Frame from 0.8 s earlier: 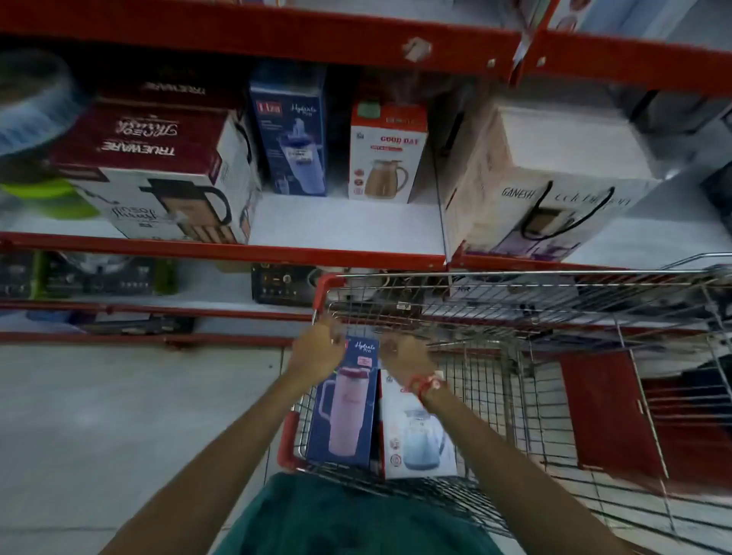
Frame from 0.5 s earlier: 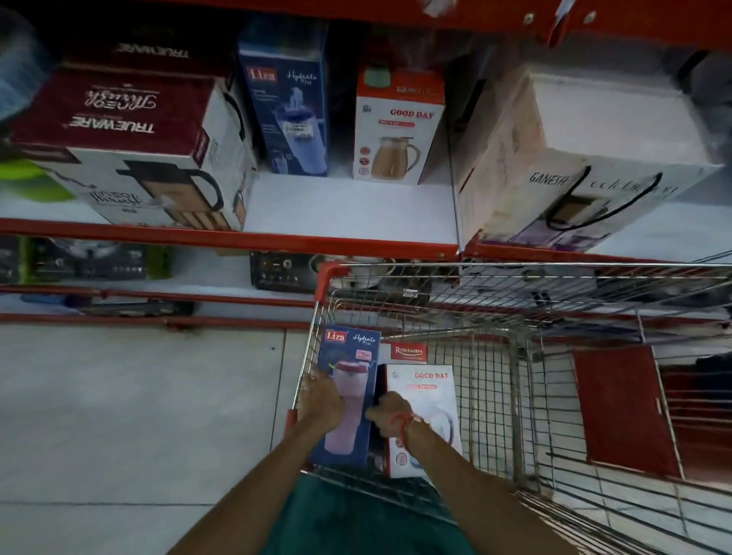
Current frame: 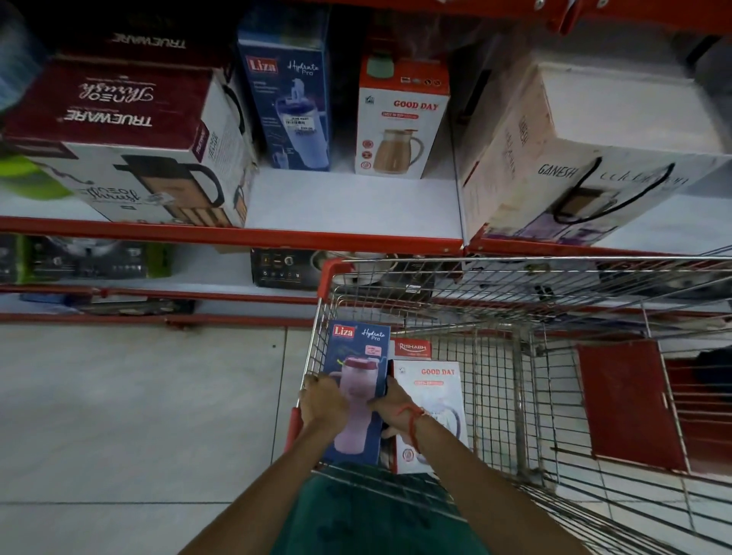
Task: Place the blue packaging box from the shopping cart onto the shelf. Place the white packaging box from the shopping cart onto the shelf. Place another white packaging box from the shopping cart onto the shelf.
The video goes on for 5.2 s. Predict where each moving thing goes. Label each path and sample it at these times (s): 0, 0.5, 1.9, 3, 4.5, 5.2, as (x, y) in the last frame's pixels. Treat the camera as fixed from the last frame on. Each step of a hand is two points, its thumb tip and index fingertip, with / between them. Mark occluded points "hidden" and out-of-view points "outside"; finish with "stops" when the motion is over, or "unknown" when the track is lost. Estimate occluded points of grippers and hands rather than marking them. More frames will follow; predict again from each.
blue Liza tumbler box: (356, 392) (353, 345) (285, 143) stops
white and orange Good Day jug box: (431, 412) (431, 412) (431, 412) (394, 286) (394, 160) (394, 160)
white Rishabh casserole box: (409, 349) (409, 349) (409, 349) (409, 349) (384, 386) (394, 374)
left hand: (337, 392)/(328, 380) (335, 353)/(319, 331) (333, 292)/(321, 264) (356, 309)/(354, 272) (357, 336)/(356, 321) (344, 392)/(334, 370)
right hand: (365, 406)/(372, 381) (383, 360)/(389, 331) (390, 303)/(398, 289) (424, 303)/(439, 269) (409, 348)/(425, 326) (446, 389)/(445, 361)

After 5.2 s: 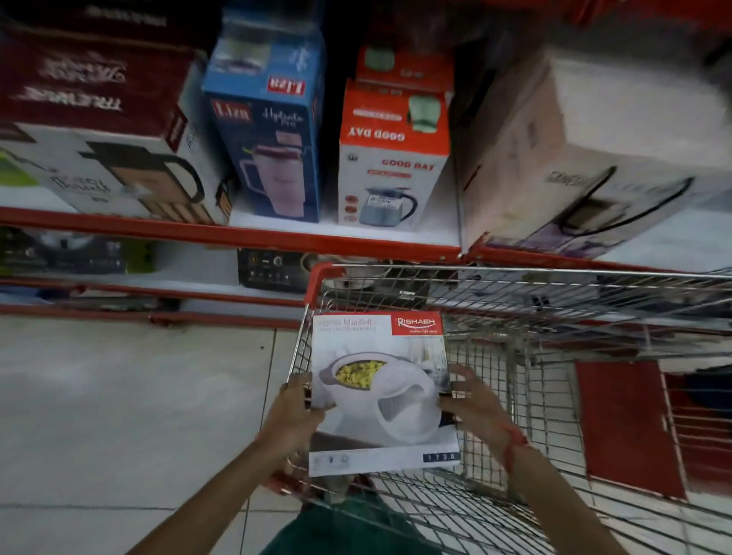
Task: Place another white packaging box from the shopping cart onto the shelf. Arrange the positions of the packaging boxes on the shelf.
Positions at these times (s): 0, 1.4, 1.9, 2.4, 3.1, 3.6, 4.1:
blue Liza tumbler box: (270, 137) (270, 137) (270, 137) (262, 127) (236, 135) stops
white and orange Good Day jug box: (391, 163) (391, 163) (391, 163) (391, 163) (373, 153) (394, 174) (399, 175)
white Rishabh casserole box: (382, 391) outside outside outside stops
left hand: (328, 408)/(319, 383) outside outside (221, 102)/(189, 58) (313, 130)/(324, 80) (353, 185)/(349, 136) outside
right hand: (437, 407)/(438, 377) outside outside (293, 166)/(310, 127) (390, 185)/(397, 150) (419, 198)/(436, 132) (483, 29)/outside

